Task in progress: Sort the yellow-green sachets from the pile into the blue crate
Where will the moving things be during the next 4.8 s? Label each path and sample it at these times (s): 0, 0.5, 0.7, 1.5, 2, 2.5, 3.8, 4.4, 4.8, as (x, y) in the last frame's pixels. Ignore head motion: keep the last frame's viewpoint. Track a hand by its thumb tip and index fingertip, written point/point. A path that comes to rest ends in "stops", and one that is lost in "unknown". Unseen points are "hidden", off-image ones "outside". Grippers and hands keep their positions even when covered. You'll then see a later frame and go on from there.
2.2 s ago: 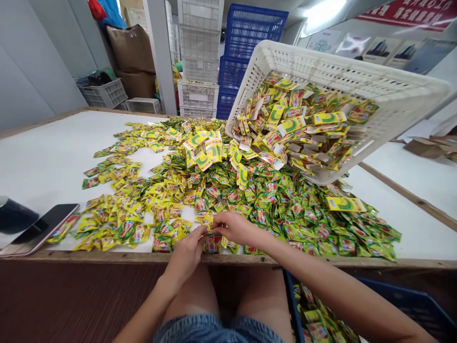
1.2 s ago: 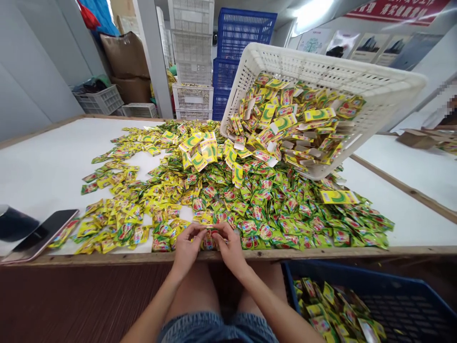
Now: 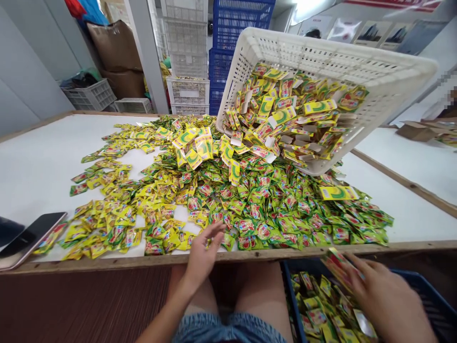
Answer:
small yellow-green carton: (234, 171) (234, 171) (192, 213) (170, 231) (182, 228) (206, 227) (197, 231) stops
yellow sachet: hidden hidden hidden (212, 228) (211, 227) (204, 207) hidden hidden hidden
left hand: (227, 236)/(228, 224) (167, 228)/(166, 216) (187, 226)/(181, 205) (180, 234)/(182, 228) (192, 230)/(192, 224) (212, 234)/(212, 224) (203, 228)/(203, 226) (208, 232)/(207, 227) (208, 231)/(206, 219)
right hand: (330, 259)/(324, 244) (231, 181)/(228, 174) (207, 200)/(196, 203) (213, 230)/(215, 226) (214, 235)/(211, 228) (213, 204)/(207, 205) (194, 222)/(196, 216) (202, 222)/(204, 220) (202, 227)/(203, 229)

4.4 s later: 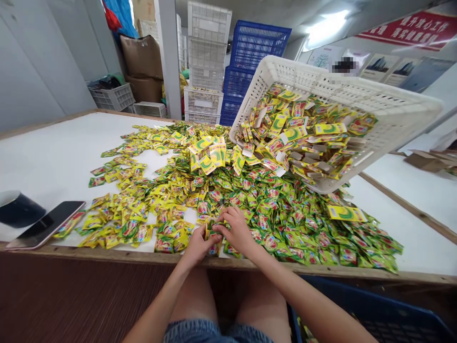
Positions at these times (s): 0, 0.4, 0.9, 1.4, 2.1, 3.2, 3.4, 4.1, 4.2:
left hand: (221, 235)/(219, 230) (221, 234)/(219, 222) (220, 235)/(218, 220) (221, 245)/(220, 232) (221, 242)/(218, 226) (224, 241)/(217, 228) (218, 235)/(210, 219) (215, 229)/(215, 225) (215, 229)/(216, 227)
right hand: (216, 224)/(217, 223) (215, 229)/(216, 231) (212, 233)/(216, 233) (227, 241)/(225, 230) (224, 234)/(229, 221) (219, 233)/(220, 230) (225, 231)/(226, 219) (221, 229)/(218, 226) (221, 230)/(218, 228)

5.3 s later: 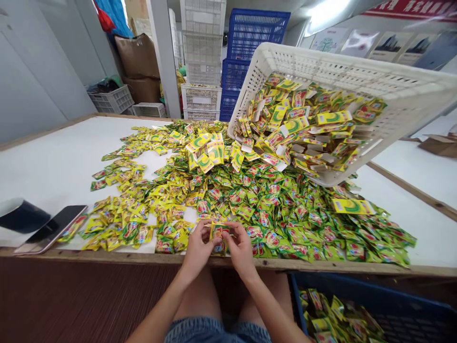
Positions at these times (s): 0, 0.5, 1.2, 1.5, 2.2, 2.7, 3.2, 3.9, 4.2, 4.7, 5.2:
small yellow-green carton: (219, 235) (234, 248) (238, 236) (242, 239) (247, 242) (239, 239) (243, 243) (248, 246) (242, 244) (239, 243) hidden
left hand: (221, 238)/(215, 222) (222, 246)/(231, 237) (235, 244)/(226, 225) (240, 244)/(232, 229) (234, 236)/(234, 226) (229, 233)/(226, 221) (243, 239)/(237, 230) (250, 255)/(249, 230) (239, 247)/(241, 234) (234, 246)/(237, 228) (204, 186)/(203, 180)
right hand: (226, 232)/(226, 226) (250, 253)/(246, 251) (253, 241)/(256, 230) (251, 239)/(248, 232) (258, 240)/(260, 229) (250, 237)/(256, 226) (253, 243)/(259, 228) (255, 243)/(250, 244) (259, 241)/(247, 238) (256, 242)/(252, 230) (328, 267)/(323, 255)

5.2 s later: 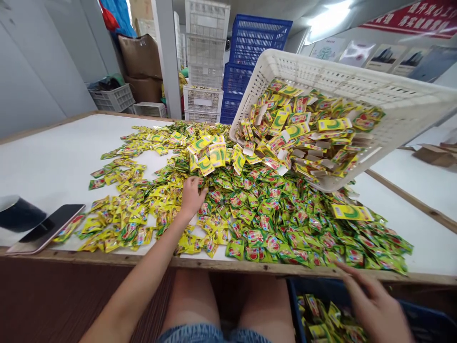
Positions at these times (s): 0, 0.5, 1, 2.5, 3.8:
small yellow-green carton: (205, 167) (228, 223) (192, 224) (224, 233) (226, 228)
yellow sachet: hidden hidden (207, 225) (237, 218) (234, 218)
left hand: (206, 189)/(205, 182) (226, 224)/(231, 215) (198, 229)/(193, 218) (230, 236)/(228, 228) (229, 230)/(229, 226)
right hand: (330, 274)/(324, 261) (237, 234)/(237, 220) (208, 225)/(211, 217) (234, 219)/(235, 217) (233, 223)/(232, 219)

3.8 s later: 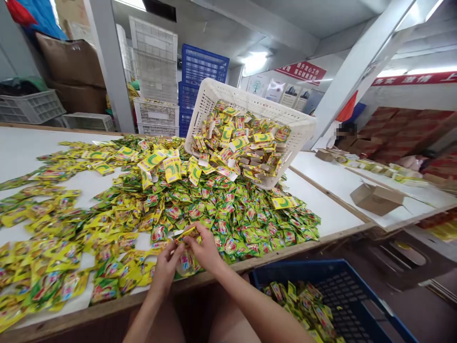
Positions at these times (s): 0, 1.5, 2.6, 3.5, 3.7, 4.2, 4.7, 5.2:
small yellow-green carton: (183, 244) (178, 245) (178, 250) (179, 251) (181, 250) (180, 252) (183, 258) (184, 255)
left hand: (184, 246)/(185, 241) (185, 249)/(186, 248) (181, 253)/(174, 235) (182, 253)/(175, 238) (182, 254)/(176, 241) (181, 251)/(181, 248) (181, 251)/(182, 248) (182, 245)/(183, 243)
right hand: (186, 237)/(185, 233) (189, 234)/(190, 234) (180, 241)/(182, 238) (179, 249)/(182, 250) (180, 251)/(184, 252) (189, 247)/(185, 247) (187, 250)/(184, 249) (188, 243)/(185, 246)

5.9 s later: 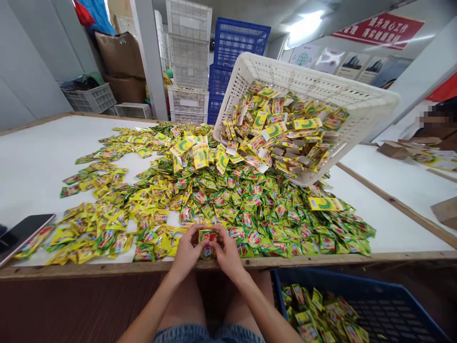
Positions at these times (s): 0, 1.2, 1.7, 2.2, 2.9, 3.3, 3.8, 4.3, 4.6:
small yellow-green carton: (222, 162) (229, 209) (188, 240) (185, 234) (195, 233) (226, 233) (220, 232) (205, 234) (204, 235)
yellow sachet: hidden hidden hidden hidden (240, 230) (242, 233) (239, 228) (225, 216) (207, 225)
left hand: (209, 240)/(209, 229) (223, 218)/(225, 210) (196, 242)/(198, 233) (192, 237)/(192, 230) (202, 237)/(201, 231) (232, 240)/(231, 239) (224, 237)/(227, 235) (209, 239)/(213, 231) (209, 241)/(212, 228)
right hand: (212, 243)/(208, 230) (243, 242)/(246, 219) (209, 244)/(203, 234) (212, 224)/(212, 219) (239, 233)/(244, 225) (242, 238)/(242, 229) (235, 233)/(234, 222) (228, 221)/(224, 212) (216, 228)/(206, 224)

